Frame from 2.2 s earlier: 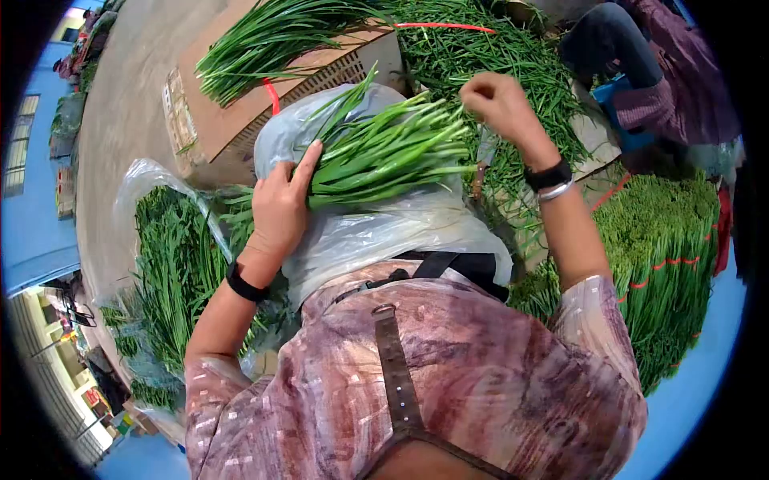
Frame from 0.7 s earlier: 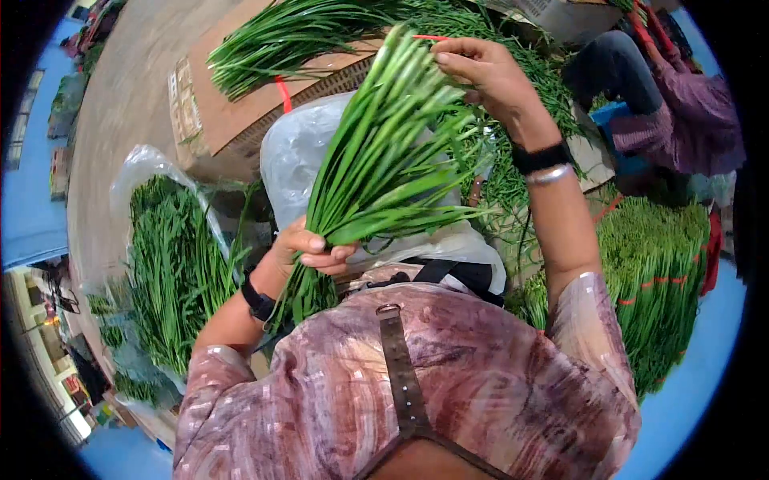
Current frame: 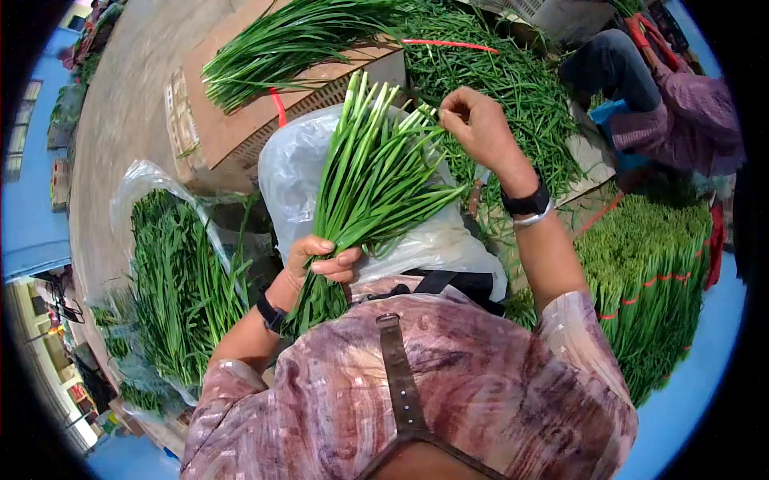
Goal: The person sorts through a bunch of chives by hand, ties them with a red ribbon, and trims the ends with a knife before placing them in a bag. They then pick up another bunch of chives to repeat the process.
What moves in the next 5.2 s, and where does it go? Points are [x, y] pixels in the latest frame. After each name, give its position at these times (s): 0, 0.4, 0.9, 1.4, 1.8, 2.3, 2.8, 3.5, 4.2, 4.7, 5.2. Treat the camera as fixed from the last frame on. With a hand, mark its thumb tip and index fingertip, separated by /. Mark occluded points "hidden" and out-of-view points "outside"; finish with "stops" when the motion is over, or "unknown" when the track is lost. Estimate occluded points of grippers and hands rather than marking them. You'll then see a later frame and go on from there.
left hand: [329, 243]/[356, 235] [338, 245]/[355, 242] [338, 246]/[363, 230] [326, 256]/[353, 236] [342, 253]/[360, 239] [340, 254]/[359, 238] [336, 251]/[360, 231] [319, 236]/[338, 242] [319, 244]/[338, 236] [324, 247]/[344, 232] [319, 242]/[333, 254]
right hand: [444, 112]/[447, 107] [432, 110]/[432, 103] [432, 134]/[429, 124] [430, 155]/[400, 138] [415, 127]/[386, 112] [378, 117]/[384, 108] [402, 117]/[405, 118] [472, 171]/[466, 136] [460, 197]/[457, 193] [553, 131]/[556, 125] [428, 156]/[427, 154]

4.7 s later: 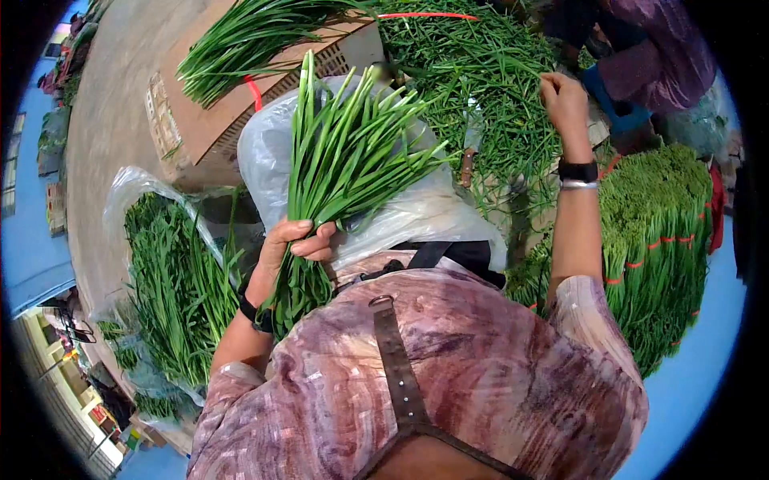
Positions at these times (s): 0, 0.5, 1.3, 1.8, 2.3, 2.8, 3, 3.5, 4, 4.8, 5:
left hand: [306, 225]/[327, 208] [301, 221]/[317, 232] [304, 227]/[322, 224] [309, 232]/[330, 222] [302, 228]/[308, 248] [305, 229]/[311, 248] [306, 230]/[315, 246] [320, 230]/[332, 233] [309, 229]/[313, 243] [315, 232]/[326, 233] [315, 233]/[326, 234]
right hand: [539, 89]/[541, 82] [408, 122]/[407, 121] [481, 85]/[484, 59] [402, 39]/[400, 31] [393, 101]/[401, 101] [391, 93]/[393, 98] [403, 106]/[407, 114] [389, 47]/[383, 57] [468, 103]/[464, 96] [454, 135]/[446, 124] [484, 108]/[482, 100]

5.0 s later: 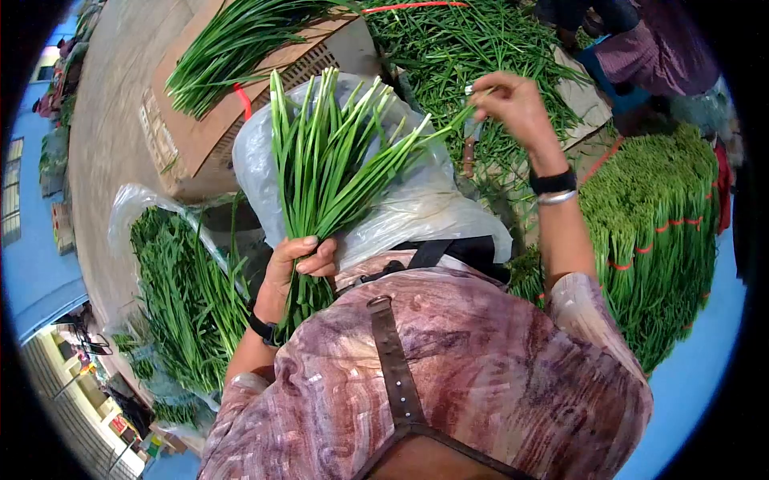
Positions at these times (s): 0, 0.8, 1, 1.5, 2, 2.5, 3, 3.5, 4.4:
handful of green chives: [323, 186] [322, 186] [320, 186] [321, 186] [321, 187] [315, 192] [315, 225] outside [289, 78]
left hand: [311, 240]/[322, 239] [311, 238]/[330, 227] [311, 238]/[323, 240] [314, 238]/[325, 242] [316, 239]/[329, 228] [307, 236]/[339, 229] [331, 268]/[354, 261] [118, 56]/[240, 31] [262, 151]/[359, 107]
right hand: [477, 98]/[475, 90] [380, 124]/[389, 116] [409, 82]/[417, 78] [391, 141]/[407, 131] [457, 51]/[452, 57] [392, 197]/[354, 139] [320, 194]/[297, 191] outside [277, 35]/[253, 46]

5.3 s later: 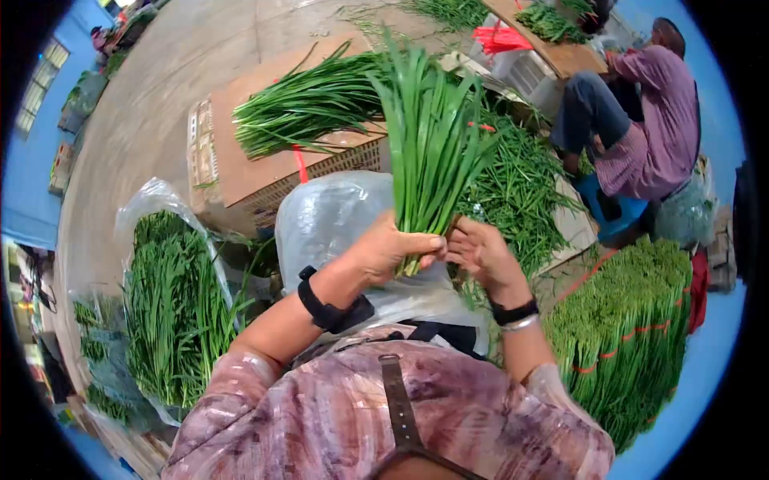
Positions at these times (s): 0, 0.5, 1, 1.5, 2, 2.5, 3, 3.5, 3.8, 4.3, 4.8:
handful of green chives: [427, 162] [443, 196] [431, 191] [407, 226] [378, 258] [297, 91] [289, 94] [300, 92] [308, 100] [297, 105] [297, 107]
large bundle of chives: [318, 98] [318, 98] [318, 98] [318, 98] [318, 98] [318, 98] [318, 98] [318, 107] [324, 115] [316, 119] [319, 120]
left hand: [442, 240]/[442, 234] [431, 275]/[433, 274] [421, 278]/[425, 280] [414, 271]/[412, 276] [371, 298]/[370, 297] [211, 57]/[226, 58] [272, 76]/[269, 86] [276, 138]/[272, 93] [279, 137]/[274, 97] [275, 134]/[267, 84] [277, 151]/[257, 98]
right hand: [469, 236]/[441, 219] [432, 219]/[416, 203] [424, 220]/[410, 210] [458, 293]/[455, 268] [386, 251]/[358, 231] [299, 84]/[293, 80] [278, 93]/[277, 89] [278, 101]/[281, 96] [263, 82]/[259, 74] [263, 92]/[273, 94] [267, 92]/[277, 92]

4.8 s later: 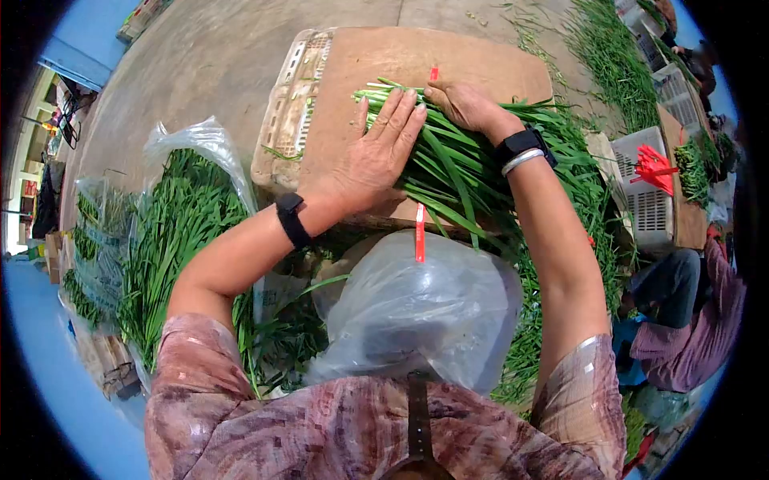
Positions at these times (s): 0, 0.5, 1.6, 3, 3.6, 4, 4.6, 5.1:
handful of green chives: [459, 146] [465, 145] [482, 133] [465, 128] [468, 137] [469, 143] [470, 149] [464, 151]
large bundle of chives: [463, 158] [464, 156] [481, 146] [466, 147] [467, 151] [468, 159] stops
left hand: [404, 193]/[420, 109] [413, 152]/[439, 77] [409, 166]/[432, 100] [387, 168]/[407, 90] [396, 163]/[415, 85] [403, 145]/[401, 75] [393, 167]/[402, 105] [390, 168]/[421, 91]
right hand: [425, 90]/[433, 91] [425, 102]/[420, 95] [418, 162]/[437, 75] [418, 140]/[423, 86] [414, 138]/[428, 85] [414, 157]/[421, 112] [415, 131]/[422, 105] [428, 108]/[431, 107]

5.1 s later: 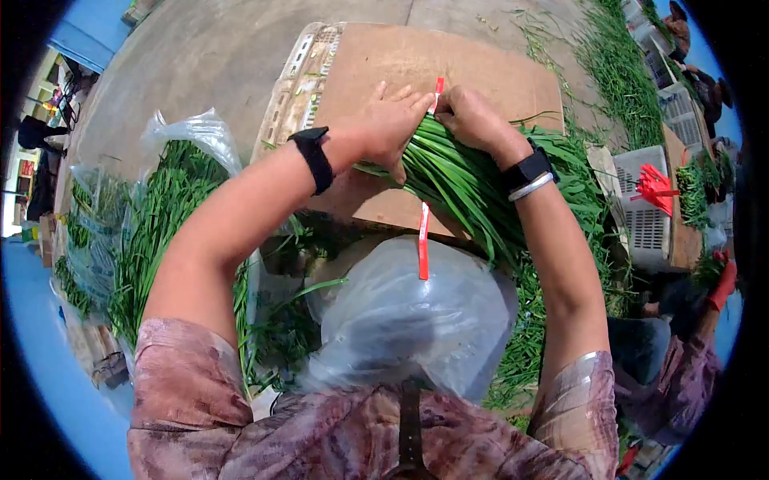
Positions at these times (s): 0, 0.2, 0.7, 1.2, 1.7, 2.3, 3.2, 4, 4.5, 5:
handful of green chives: [472, 162] [472, 165] [469, 159] [482, 164] [478, 170] [486, 171] [501, 191] [508, 187] [529, 189] [529, 189]
large bundle of chives: [471, 172] [472, 175] [469, 169] [482, 177] [478, 181] [486, 184] [500, 202] [507, 197] [528, 197] [528, 197]
red ribbon tie: [424, 224] [424, 224] [425, 221] [425, 219] [417, 213] [432, 174] [429, 164] [428, 164] [422, 181] [424, 132]
left hand: [395, 175]/[433, 97] [399, 172]/[431, 116] [404, 167]/[428, 114] [405, 167]/[438, 118] [404, 169]/[433, 120] [404, 195]/[440, 121] [409, 179]/[431, 136] [436, 119]/[429, 125] [430, 121]/[428, 128] [429, 110]/[429, 117]
right hand: [438, 114]/[440, 114] [443, 110]/[444, 111] [434, 82]/[441, 78] [445, 171]/[442, 149] [416, 240]/[408, 227] [440, 155]/[434, 145] [435, 133]/[439, 130] [434, 132]/[449, 133] [419, 133]/[427, 129] [427, 129]/[429, 121]

